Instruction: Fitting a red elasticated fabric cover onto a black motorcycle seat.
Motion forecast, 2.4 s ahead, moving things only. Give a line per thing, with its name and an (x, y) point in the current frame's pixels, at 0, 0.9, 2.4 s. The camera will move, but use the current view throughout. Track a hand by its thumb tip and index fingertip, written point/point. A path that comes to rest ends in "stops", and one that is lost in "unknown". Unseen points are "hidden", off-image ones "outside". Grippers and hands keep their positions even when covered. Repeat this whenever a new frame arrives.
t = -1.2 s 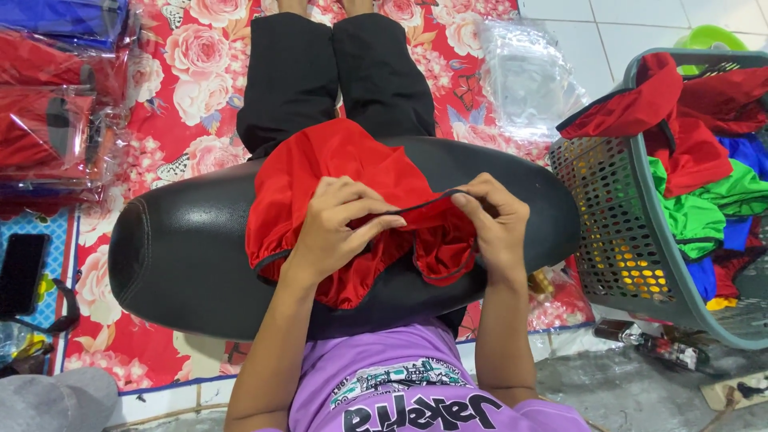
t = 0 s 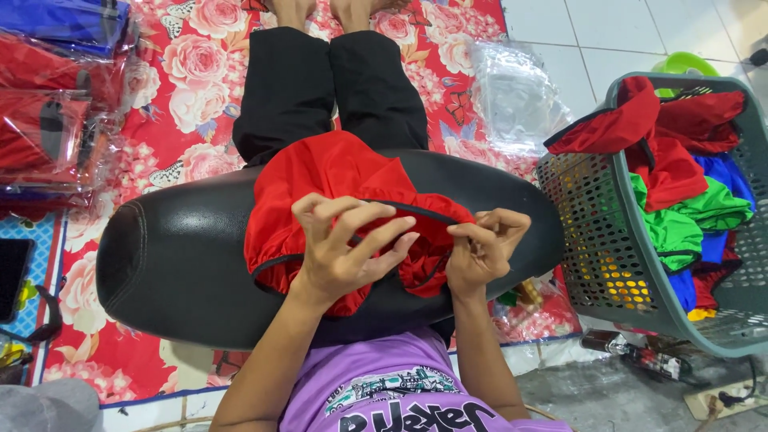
left hand: (402, 224)/(411, 218) (365, 194)/(366, 209) (391, 205)/(393, 202)
right hand: (462, 211)/(452, 224) (480, 196)/(478, 197) (430, 209)/(434, 208)

